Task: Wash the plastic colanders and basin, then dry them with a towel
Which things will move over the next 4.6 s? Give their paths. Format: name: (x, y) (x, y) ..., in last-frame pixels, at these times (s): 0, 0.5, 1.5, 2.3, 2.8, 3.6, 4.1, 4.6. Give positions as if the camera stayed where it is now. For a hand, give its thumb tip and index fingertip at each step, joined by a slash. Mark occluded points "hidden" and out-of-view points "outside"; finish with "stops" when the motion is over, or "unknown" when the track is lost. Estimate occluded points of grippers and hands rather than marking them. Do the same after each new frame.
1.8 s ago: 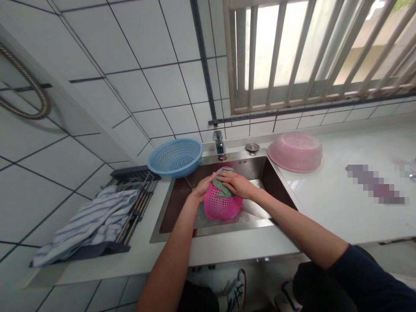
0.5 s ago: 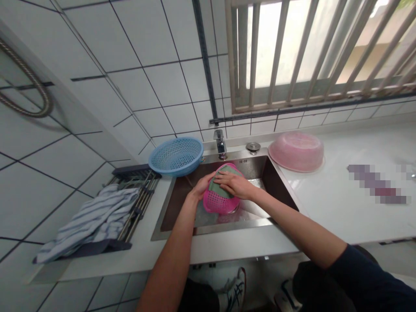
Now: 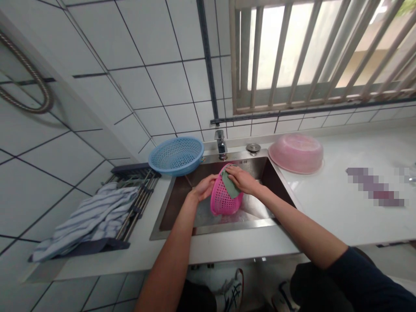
green scouring cloth: (229, 184) (222, 189) (220, 188) (224, 188) (225, 187) (220, 181) (222, 187) (226, 184)
left hand: (221, 177)/(226, 177) (216, 173)/(223, 175) (216, 174)/(220, 175) (218, 174)/(221, 175) (217, 174)/(221, 174) (210, 172)/(215, 173) (210, 172)/(215, 172) (213, 173)/(217, 174)
right hand: (228, 177)/(222, 170) (221, 187)/(212, 182) (221, 188)/(212, 184) (224, 185)/(216, 178) (225, 183)/(216, 178) (225, 186)/(214, 186) (223, 187)/(214, 182) (227, 178)/(221, 170)

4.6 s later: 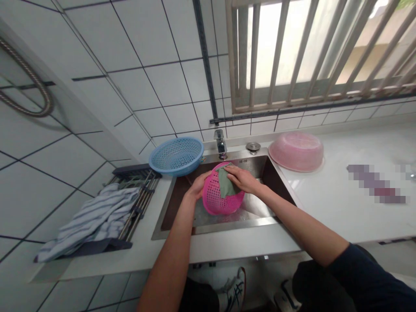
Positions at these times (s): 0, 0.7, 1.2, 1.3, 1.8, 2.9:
green scouring cloth: (226, 183) (222, 192) (221, 186) (222, 187) (232, 179) (223, 181)
right hand: (227, 177)/(222, 169) (218, 194)/(210, 188) (218, 191)/(211, 183) (220, 188)/(213, 180) (231, 173)/(228, 165) (227, 180)/(217, 175)

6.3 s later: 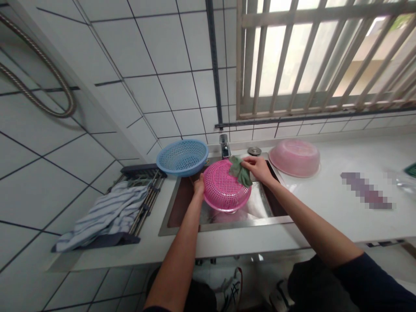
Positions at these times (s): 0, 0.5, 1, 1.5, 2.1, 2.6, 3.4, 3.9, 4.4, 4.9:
bright pink plastic colander: (226, 185) (226, 185) (225, 184) (223, 190) (181, 155) (171, 133) (181, 153) stops
green scouring cloth: (240, 172) (216, 173) (246, 184) (251, 172) (249, 178) (251, 178) hidden hidden hidden hidden
left hand: (204, 172)/(207, 177) (203, 173)/(207, 178) (203, 171)/(208, 175) (214, 172)/(216, 179) (139, 135)/(142, 155) (182, 144)/(179, 139) (197, 164)/(196, 159) (208, 172)/(210, 172) (209, 173)/(212, 175) (212, 174)/(214, 176)
right hand: (242, 164)/(238, 164) (220, 180)/(214, 180) (247, 179)/(244, 173) (253, 171)/(253, 171) (249, 169)/(248, 172) (249, 172)/(249, 171) (248, 164)/(252, 175) (240, 179)/(243, 186) unknown

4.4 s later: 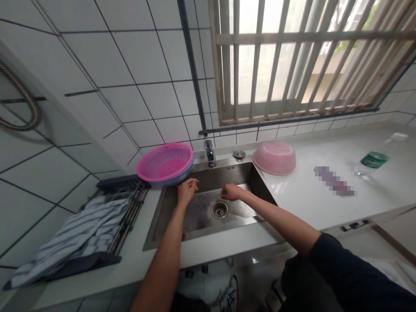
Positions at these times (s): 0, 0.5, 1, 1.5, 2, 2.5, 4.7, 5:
green scouring cloth: hidden hidden hidden (297, 118) (279, 148) (235, 173) (232, 178) (233, 178)
translucent plastic basin: (274, 158) (274, 158) (274, 136) (274, 108) (240, 161) (224, 190) (217, 189) (220, 191)

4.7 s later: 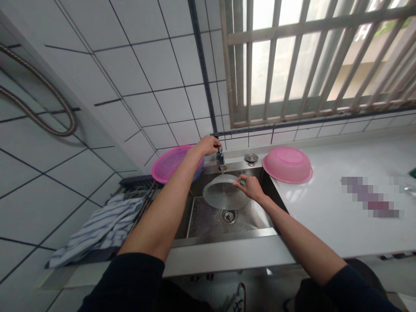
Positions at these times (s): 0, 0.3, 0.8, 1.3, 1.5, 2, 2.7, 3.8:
green scouring cloth: (242, 182) (243, 182) (243, 182) (244, 184) (244, 185) (245, 186) hidden (245, 162)
translucent plastic basin: (226, 192) (228, 196) (228, 200) (226, 199) (233, 204) (227, 205) (231, 204) (226, 205)
right hand: (234, 184)/(237, 183) (235, 184)/(238, 183) (235, 184)/(237, 183) (243, 191)/(241, 186) (245, 187)/(243, 185) (238, 193)/(239, 185) (237, 188)/(236, 181) (240, 165)/(237, 155)

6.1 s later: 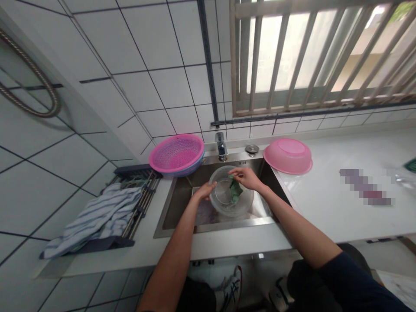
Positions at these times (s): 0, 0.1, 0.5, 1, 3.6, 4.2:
green scouring cloth: (235, 190) (236, 188) (230, 192) (229, 190) (224, 181) (225, 187)
translucent plastic basin: hidden hidden (235, 188) (237, 185) (243, 182) (242, 181)
right hand: (235, 177)/(228, 175) (237, 175)/(230, 173) (229, 181)/(224, 177) (236, 199)/(236, 197) (221, 175)/(221, 180) (225, 187)/(221, 185)

